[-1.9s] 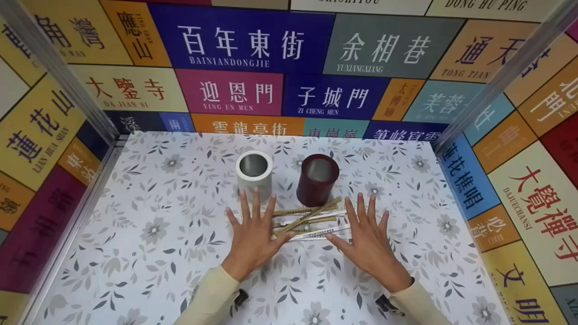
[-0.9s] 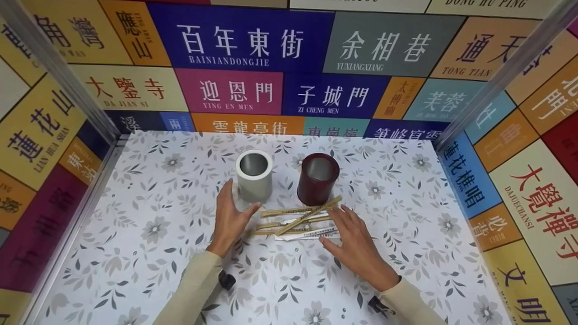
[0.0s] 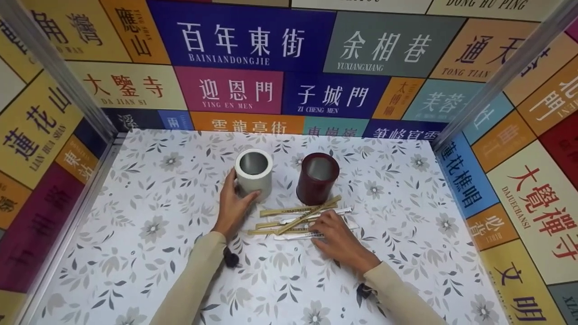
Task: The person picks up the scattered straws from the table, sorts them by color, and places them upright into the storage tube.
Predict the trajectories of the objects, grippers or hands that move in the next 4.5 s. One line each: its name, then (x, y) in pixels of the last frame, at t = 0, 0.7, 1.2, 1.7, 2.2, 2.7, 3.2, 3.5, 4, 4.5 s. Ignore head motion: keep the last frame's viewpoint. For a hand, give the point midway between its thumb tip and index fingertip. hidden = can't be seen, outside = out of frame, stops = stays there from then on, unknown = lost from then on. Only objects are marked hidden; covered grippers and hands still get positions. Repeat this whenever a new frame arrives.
white paper-wrapped straw: (310, 234) (306, 228) (296, 213) (297, 154) (282, 135) (267, 165) stops
right hand: (315, 230) (310, 225) (299, 198) (302, 153) (288, 132) (275, 156) (289, 189) (298, 212) (310, 231) (317, 233)

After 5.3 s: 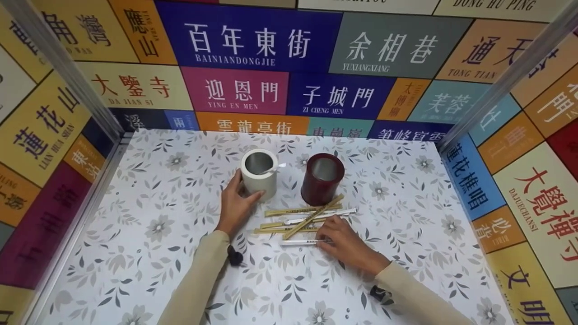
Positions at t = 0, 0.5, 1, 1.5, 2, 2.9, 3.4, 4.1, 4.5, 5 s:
white paper-wrapped straw: (313, 242) (301, 230) (308, 184) (312, 129) (294, 129) (278, 150) (274, 167) stops
right hand: (322, 237) (312, 227) (310, 175) (312, 135) (295, 130) (281, 150) (289, 159) (306, 202) (324, 212) (335, 211)

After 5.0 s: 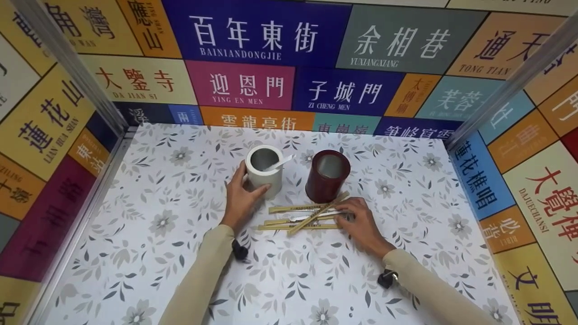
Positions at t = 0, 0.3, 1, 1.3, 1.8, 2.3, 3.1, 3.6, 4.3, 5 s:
white paper-wrapped straw: (321, 215) (321, 215) (317, 220) (304, 218) (293, 176) (298, 132) (276, 150) (277, 163) stops
tan paper-wrapped straw: (318, 214) (318, 214) (305, 217) stops
right hand: (340, 208) (338, 209) (331, 217) (325, 216) (316, 186) (307, 137) (276, 148) (303, 157) (328, 199) (334, 210)

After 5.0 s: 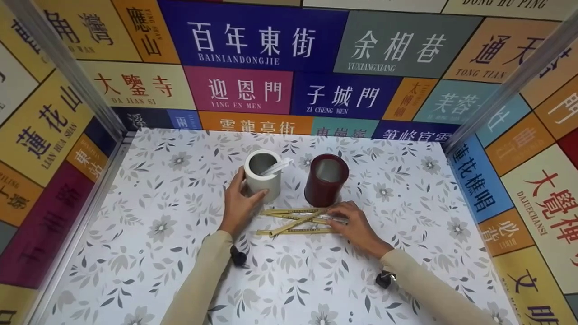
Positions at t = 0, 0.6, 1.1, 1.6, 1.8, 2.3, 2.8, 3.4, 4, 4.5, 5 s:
white paper-wrapped straw: (314, 218) (312, 217) (310, 217) (309, 219) (309, 226) (317, 217) (315, 186) (301, 151) (307, 123) (281, 136) (273, 162)
tan paper-wrapped straw: (304, 219) (304, 219) (304, 219) (311, 227) (319, 233) (329, 228) (326, 230) (309, 257) stops
tan paper-wrapped straw: (302, 218) (302, 218) (302, 218) (300, 224) (302, 229) stops
right hand: (333, 214) (330, 213) (329, 215) (335, 220) (340, 224) (350, 215) (348, 195) (327, 167) (302, 141) (280, 145) (284, 146)

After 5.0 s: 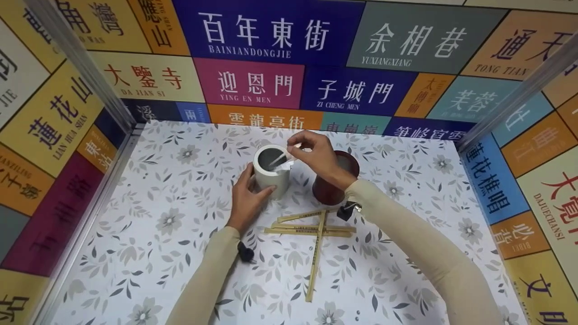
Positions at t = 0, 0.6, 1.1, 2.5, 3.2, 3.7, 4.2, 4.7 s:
tan paper-wrapped straw: (316, 255) (316, 255) (316, 255) (317, 256) (309, 257) (322, 247) (357, 185) (371, 144)
left hand: (269, 170) (267, 180) (282, 195) (327, 175) (334, 173) stops
right hand: (294, 142) (321, 153) (337, 180) (324, 242) (320, 243) (339, 237) (362, 190) (369, 151)

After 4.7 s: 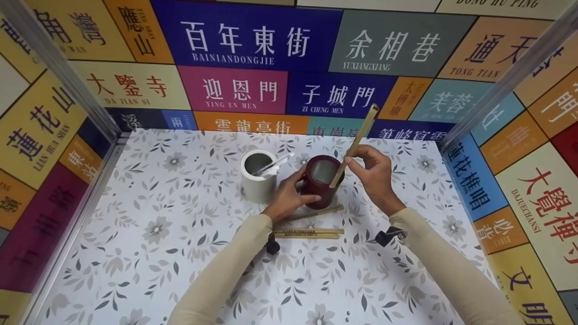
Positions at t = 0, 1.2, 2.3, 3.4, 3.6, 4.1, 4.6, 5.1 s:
tan paper-wrapped straw: (354, 146) (329, 156) stops
tan paper-wrapped straw: (297, 236) (297, 236) (296, 235) (296, 240) (299, 246) (328, 243) (351, 185) (352, 140)
right hand: (352, 153) (345, 193) (306, 232) (309, 237) (316, 242) (348, 240) (361, 189) (354, 148)

